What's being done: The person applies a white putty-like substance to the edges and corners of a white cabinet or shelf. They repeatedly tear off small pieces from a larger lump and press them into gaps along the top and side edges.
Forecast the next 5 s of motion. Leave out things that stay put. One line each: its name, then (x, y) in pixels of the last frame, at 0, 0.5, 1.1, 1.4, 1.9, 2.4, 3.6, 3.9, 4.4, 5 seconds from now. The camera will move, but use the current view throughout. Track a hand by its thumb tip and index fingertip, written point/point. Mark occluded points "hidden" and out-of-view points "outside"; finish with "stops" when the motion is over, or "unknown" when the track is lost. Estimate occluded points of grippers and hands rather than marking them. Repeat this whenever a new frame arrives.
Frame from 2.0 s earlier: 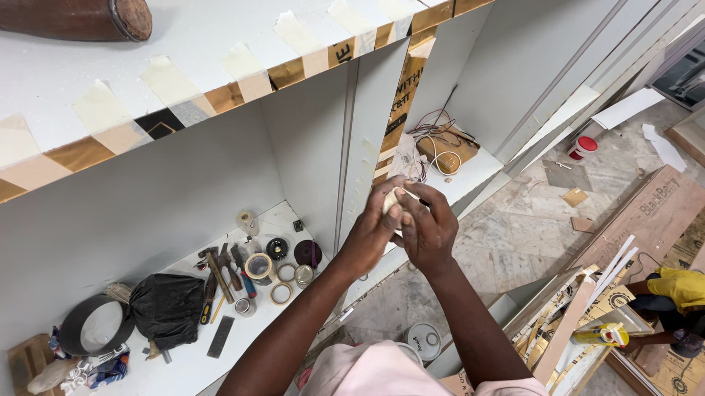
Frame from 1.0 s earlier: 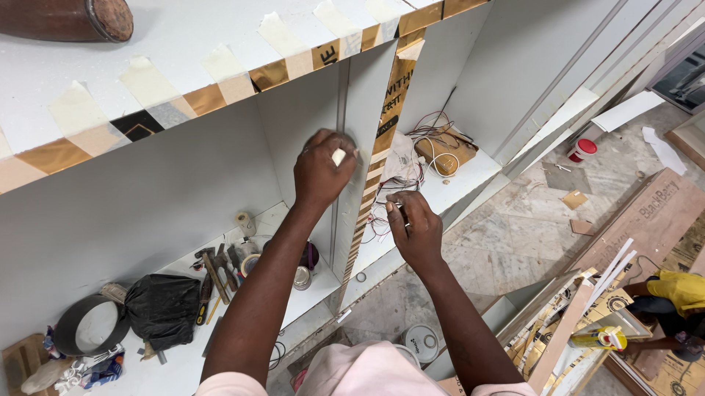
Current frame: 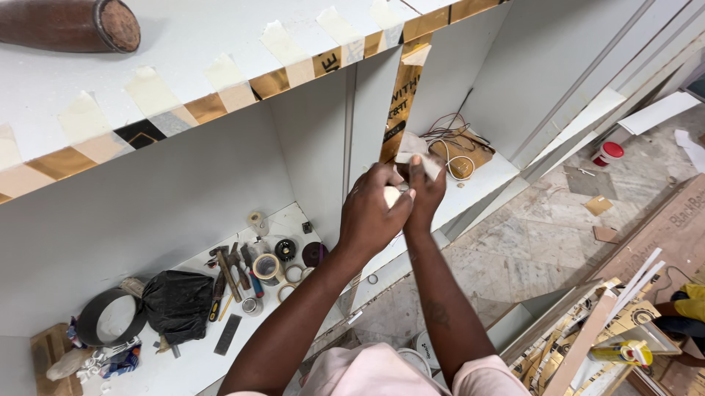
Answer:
cream ball of masking tape: (391, 197) (393, 204) (390, 203) (386, 200) (389, 213) (373, 230) (359, 192) (378, 196) (385, 211) (375, 207)
strip of masking tape: (418, 162) (430, 130) (437, 174) (424, 209) (394, 197) hidden hidden hidden hidden hidden
strip of masking tape: (383, 175) (383, 175) (383, 175) (383, 175) (383, 175) (383, 175) (383, 175) (393, 187) (408, 174) (437, 167)
left hand: (408, 195)/(394, 184) (393, 209)/(389, 176) (387, 209)/(387, 165) (388, 203)/(385, 163) (390, 204)/(397, 178) (381, 230)/(379, 196) (371, 193)/(368, 192) (389, 198)/(384, 195) (405, 218)/(390, 197) (385, 220)/(380, 185)
right hand: (417, 161)/(419, 159) (426, 127)/(422, 127) (433, 170)/(443, 167) (404, 205)/(407, 191) (390, 224)/(392, 203) (376, 243)/(376, 208) (375, 215)/(391, 189) (381, 199)/(399, 179) (399, 168)/(401, 169) (444, 163)/(446, 160)

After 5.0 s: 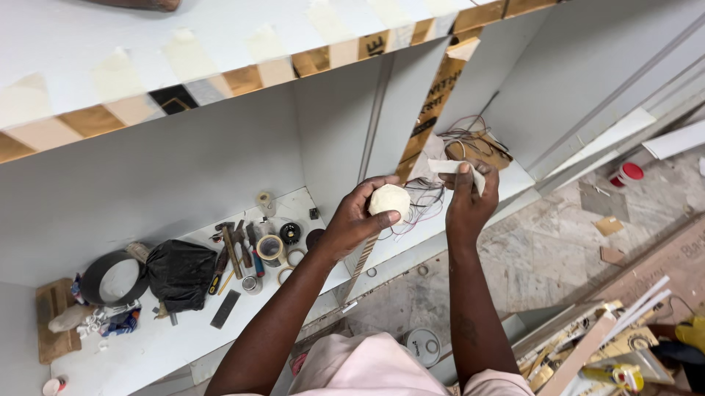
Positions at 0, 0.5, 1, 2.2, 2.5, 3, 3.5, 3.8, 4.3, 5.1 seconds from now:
cream ball of masking tape: (389, 202) (408, 220) (399, 210) (369, 211) (362, 187) (357, 183) (359, 180) (363, 181) (366, 205) (384, 230)
strip of masking tape: (458, 168) (445, 205) (433, 217) hidden hidden hidden hidden hidden hidden hidden
left hand: (398, 216)/(396, 180) (416, 238)/(408, 173) (402, 216)/(407, 187) (375, 195)/(381, 195) (375, 182)/(370, 175) (372, 180)/(368, 176) (374, 176)/(370, 176) (377, 178)/(372, 179) (379, 203)/(374, 199) (399, 222)/(387, 212)
right hand: (464, 165)/(467, 163) (434, 196)/(435, 187) (417, 215)/(418, 196) (381, 229)/(388, 217) (396, 223)/(397, 215) (395, 217)/(398, 210) (387, 223)/(389, 215) (388, 224)/(389, 217) (399, 201)/(396, 201) (414, 189)/(412, 189)

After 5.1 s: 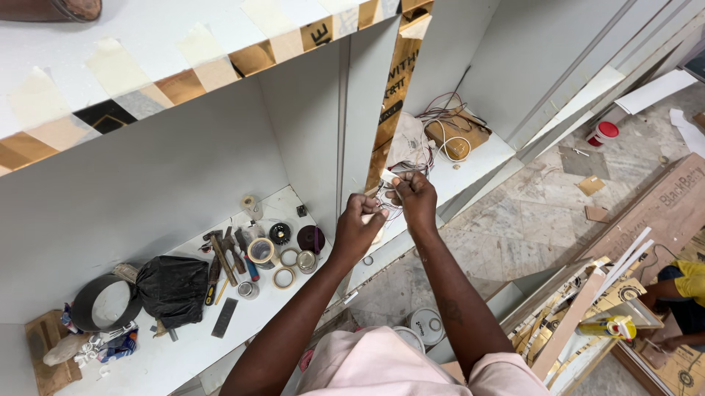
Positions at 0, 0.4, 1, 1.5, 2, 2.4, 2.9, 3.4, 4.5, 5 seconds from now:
cream ball of masking tape: (371, 223) (372, 216) (384, 218) (377, 212) (381, 210) (387, 216) (389, 249) (374, 240) (355, 228) (341, 196)
strip of masking tape: (389, 176) (406, 157) (406, 202) (390, 205) (401, 210) (406, 219) hidden hidden hidden hidden
left hand: (385, 213)/(373, 205) (372, 218)/(369, 198) (392, 236)/(384, 184) (387, 228)/(384, 196) (384, 216)/(382, 193) (381, 215)/(386, 200) (381, 232)/(392, 233) (370, 219)/(380, 214) (344, 206)/(353, 209) (350, 191)/(347, 178)
right hand: (397, 179)/(395, 179) (412, 161)/(414, 158) (416, 207)/(411, 196) (405, 223)/(396, 205) (398, 223)/(403, 203) (403, 222)/(405, 212) (396, 239)/(394, 225) (379, 228)/(386, 206) (354, 243)/(371, 204) (381, 233)/(382, 222)

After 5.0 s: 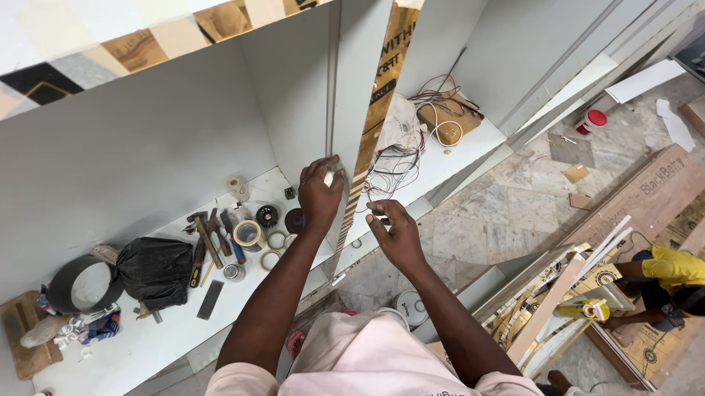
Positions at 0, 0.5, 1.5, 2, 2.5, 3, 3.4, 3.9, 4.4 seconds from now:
cream ball of masking tape: (329, 178) (329, 176) (343, 209) (355, 232) (361, 220) (379, 228) (379, 226) (376, 214) (379, 213)
strip of masking tape: (359, 176) (359, 176) (360, 178) (376, 178) (391, 182) (385, 206) (381, 208) (389, 211) hidden
left hand: (339, 174)/(336, 160) (339, 172)/(337, 169) (353, 204)/(346, 202) (356, 207)/(356, 208) (374, 235)/(355, 190) (388, 252)/(369, 181) (388, 250)/(381, 196) (387, 229)/(373, 198) (387, 225)/(375, 196)
right hand: (369, 217)/(370, 206) (372, 220)/(373, 210) (349, 185)/(355, 192) (385, 180)/(392, 182) (399, 186)/(401, 179) (409, 216)/(397, 201) (404, 222)/(394, 206) (401, 219)/(399, 209) (398, 229)/(399, 210)

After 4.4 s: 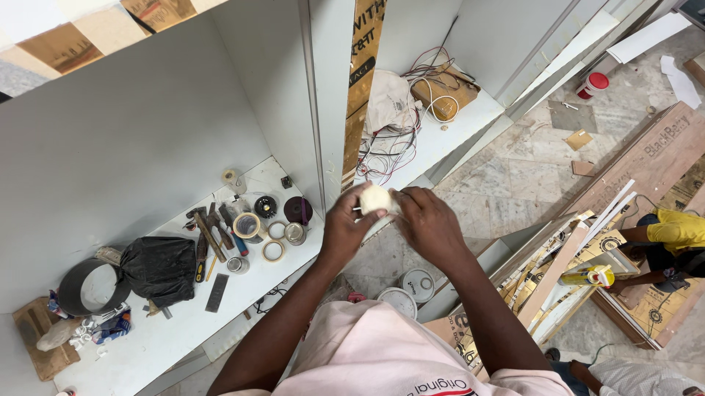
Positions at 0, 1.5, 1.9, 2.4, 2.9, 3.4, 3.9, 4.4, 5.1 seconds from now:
cream ball of masking tape: (374, 200) (348, 237) (356, 241) (323, 183) (321, 175) (327, 195) (352, 210) (336, 232) (363, 217)
strip of masking tape: hidden (352, 177) (352, 177) (352, 177) (352, 177) (352, 177) (359, 176) (367, 157) (385, 190)
left hand: (384, 213)/(369, 183) (331, 213)/(352, 208) (351, 218)/(362, 229) (334, 178)/(327, 162) (333, 169)/(329, 168) (338, 193)/(334, 191) (359, 206)/(356, 204) (328, 216)/(331, 216) (374, 232)/(356, 181)
right hand: (395, 216)/(395, 196) (349, 243)/(341, 224) (371, 216)/(370, 200) (364, 237)/(361, 238) (370, 237)/(367, 239) (367, 223)/(364, 224) (355, 182)/(364, 184) (367, 155)/(371, 156) (404, 198)/(399, 187)

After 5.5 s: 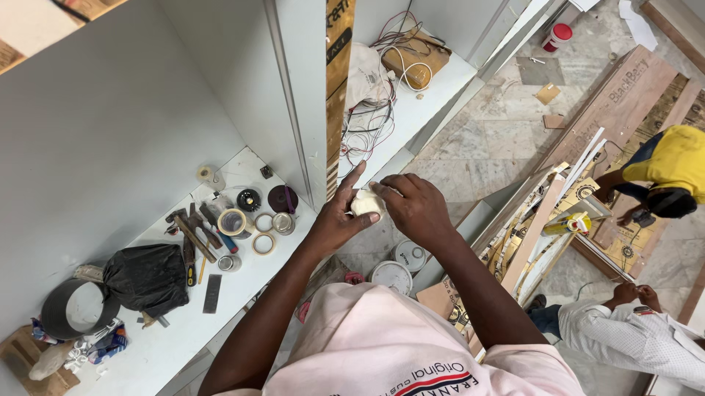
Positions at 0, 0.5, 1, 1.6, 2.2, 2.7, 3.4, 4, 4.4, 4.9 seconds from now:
cream ball of masking tape: (366, 205) (359, 205) (354, 190) (368, 207) (356, 226) (334, 225) (308, 171) (346, 199) (342, 229) (341, 206)
strip of masking tape: (369, 188) (367, 192) (373, 208) hidden hidden hidden hidden hidden hidden hidden
strip of masking tape: hidden hidden hidden hidden hidden (334, 169) (334, 169) (342, 175) (351, 158) (366, 149)
left hand: (379, 218)/(361, 164) (367, 211)/(362, 185) (350, 193)/(351, 169) (368, 202)/(374, 185) (341, 207)/(362, 215) (333, 198)/(342, 204) (316, 167)/(315, 166) (351, 194)/(348, 194) (347, 200)/(344, 203) (350, 220)/(330, 180)
right hand: (386, 201)/(374, 187) (381, 207)/(373, 189) (375, 227)/(378, 223) (360, 215)/(362, 182) (359, 206)/(358, 202) (320, 239)/(329, 189) (356, 242)/(358, 231) (343, 173)/(351, 177) (359, 151)/(357, 154) (381, 159)/(378, 150)

